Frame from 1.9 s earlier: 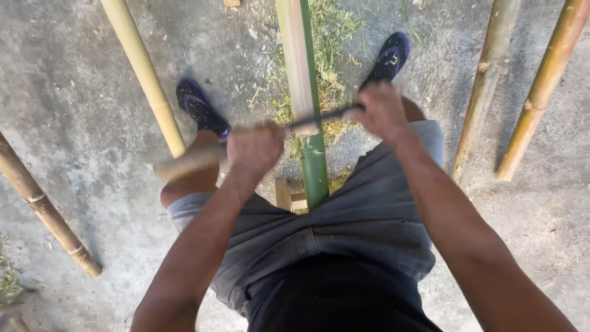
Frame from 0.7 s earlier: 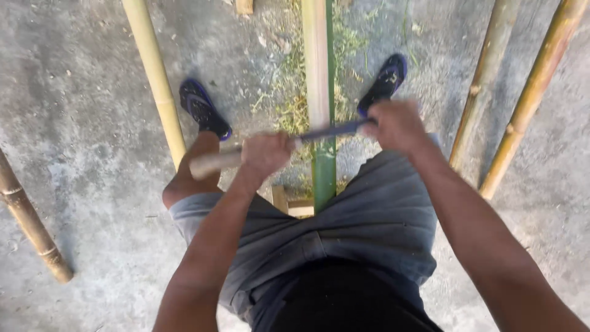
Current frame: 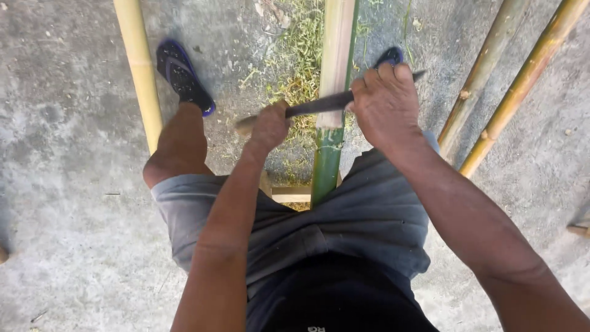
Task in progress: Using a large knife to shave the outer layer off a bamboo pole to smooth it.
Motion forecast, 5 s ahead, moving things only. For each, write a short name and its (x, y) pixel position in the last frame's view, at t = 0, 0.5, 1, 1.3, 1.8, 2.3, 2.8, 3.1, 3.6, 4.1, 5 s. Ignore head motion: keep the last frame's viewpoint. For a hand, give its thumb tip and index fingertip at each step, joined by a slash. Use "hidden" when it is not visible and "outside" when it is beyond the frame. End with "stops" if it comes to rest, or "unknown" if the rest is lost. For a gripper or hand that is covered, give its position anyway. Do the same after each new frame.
large knife with wooden handle: (318, 106) (300, 73) (180, 165) (189, 169) (199, 137) (186, 106) (194, 140) (212, 160) (207, 136) (322, 69) (335, 15)
left hand: (291, 121)/(287, 118) (298, 118)/(296, 125) (203, 170)/(205, 174) (205, 177)/(209, 180) (209, 146)/(215, 150) (203, 127)/(212, 131) (206, 145)/(213, 148) (222, 154)/(223, 157) (237, 163)/(232, 141) (282, 131)/(254, 116) (266, 22)/(249, 16)
right hand: (349, 111)/(364, 98) (348, 60)/(353, 10) (305, 167)/(309, 164) (276, 161)/(283, 123) (321, 24)/outside unknown

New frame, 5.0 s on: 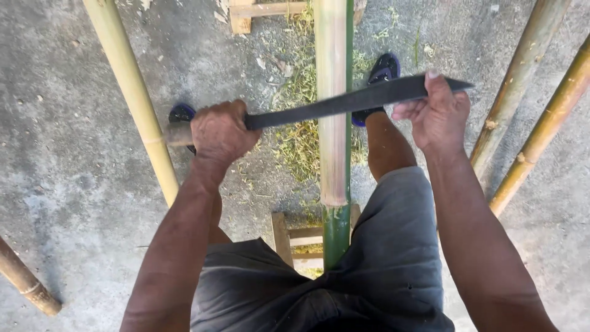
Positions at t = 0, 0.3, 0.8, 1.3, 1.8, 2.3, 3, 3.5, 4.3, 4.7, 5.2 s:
large knife with wooden handle: (318, 110) (317, 99) (320, 106) (319, 10) (306, 23) (311, 19) (311, 12) outside (328, 18) outside (328, 14)
left hand: (257, 116)/(241, 114) (257, 118)/(242, 113) (256, 113)/(245, 111) (248, 26)/(245, 18) (253, 25)/(239, 26) (257, 26)/(244, 23) (262, 24)/(247, 28) (261, 8)/(246, 10) (263, 36)/(251, 34) (265, 30)/(248, 26) (265, 31)/(250, 33)
right hand: (433, 65)/(415, 77) (433, 67)/(415, 78) (437, 70)/(418, 78) outside outside outside outside outside outside outside outside

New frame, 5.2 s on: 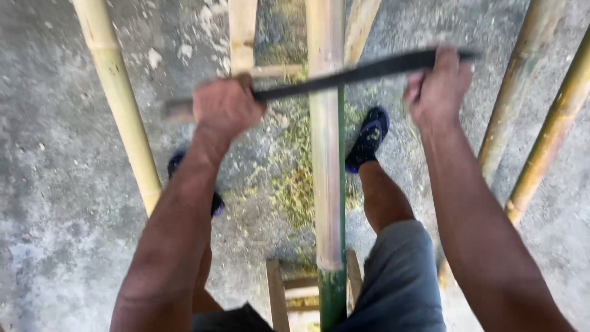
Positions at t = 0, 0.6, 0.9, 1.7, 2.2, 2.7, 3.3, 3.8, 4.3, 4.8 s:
large knife with wooden handle: (321, 84) (314, 73) (293, 64) (286, 57) (284, 55) (289, 72) (295, 73) (302, 66) (302, 62) (307, 66)
left hand: (261, 98)/(247, 99) (264, 102)/(251, 97) (271, 74)/(244, 86) (276, 68)/(244, 84) (274, 74)/(239, 88) (276, 70)/(241, 89) (272, 77)/(252, 84) (278, 70)/(255, 77) (277, 66)/(255, 75) (278, 72)/(258, 80)
right hand: (449, 48)/(430, 51) (384, 55)/(391, 48) (360, 60)/(368, 50) (354, 63)/(362, 50) (356, 61)/(362, 53) (359, 56)/(368, 38) (358, 69)/(368, 57) (359, 55)/(370, 42) (371, 50)/(373, 36) (362, 51)/(376, 37)

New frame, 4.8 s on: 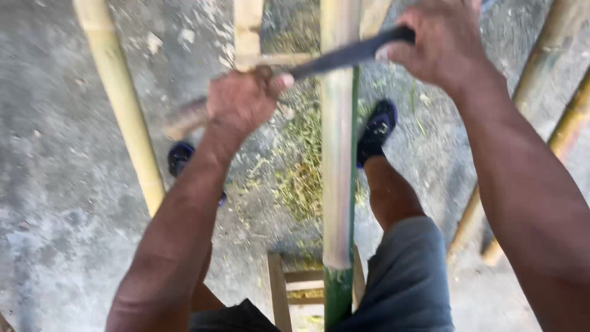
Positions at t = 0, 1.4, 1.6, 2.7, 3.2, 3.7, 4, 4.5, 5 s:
large knife with wooden handle: (321, 65) (313, 64) (306, 54) (303, 70) (298, 57) (300, 56) (300, 69) (294, 68) (312, 54)
left hand: (290, 70)/(267, 77) (294, 67)/(266, 72) (294, 55)/(264, 60) (302, 64)/(268, 78) (300, 61)/(266, 80) (302, 60)/(272, 76) (301, 69)/(271, 81) (298, 65)/(266, 82) (290, 62)/(269, 70)
right hand: (382, 50)/(398, 35) (384, 55)/(403, 37) (385, 55)/(405, 46) (376, 69)/(386, 49) (378, 60)/(383, 48) (379, 59)/(384, 45) (382, 66)/(390, 56) (375, 65)/(387, 51) (383, 63)/(390, 46)

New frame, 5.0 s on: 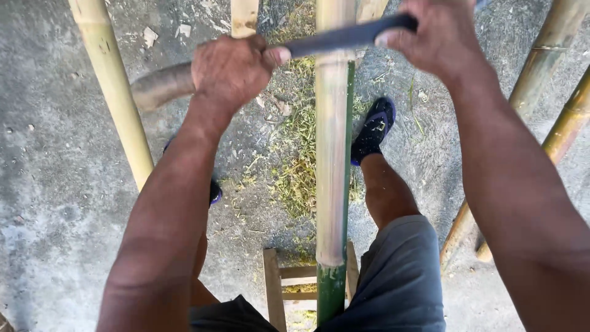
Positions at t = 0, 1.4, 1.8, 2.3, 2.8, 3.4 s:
large knife with wooden handle: (309, 45) (317, 54) (324, 88) (314, 61) (306, 27) (303, 109)
left hand: (286, 53)/(264, 61) (288, 66)/(270, 74) (277, 92)/(261, 107) (289, 65)/(260, 83) (296, 31)/(267, 47) (269, 142)/(259, 161)
right hand: (382, 55)/(389, 38) (383, 43)/(399, 27) (374, 86)/(394, 74) (380, 62)/(389, 53) (377, 36)/(388, 23) (360, 124)/(400, 83)

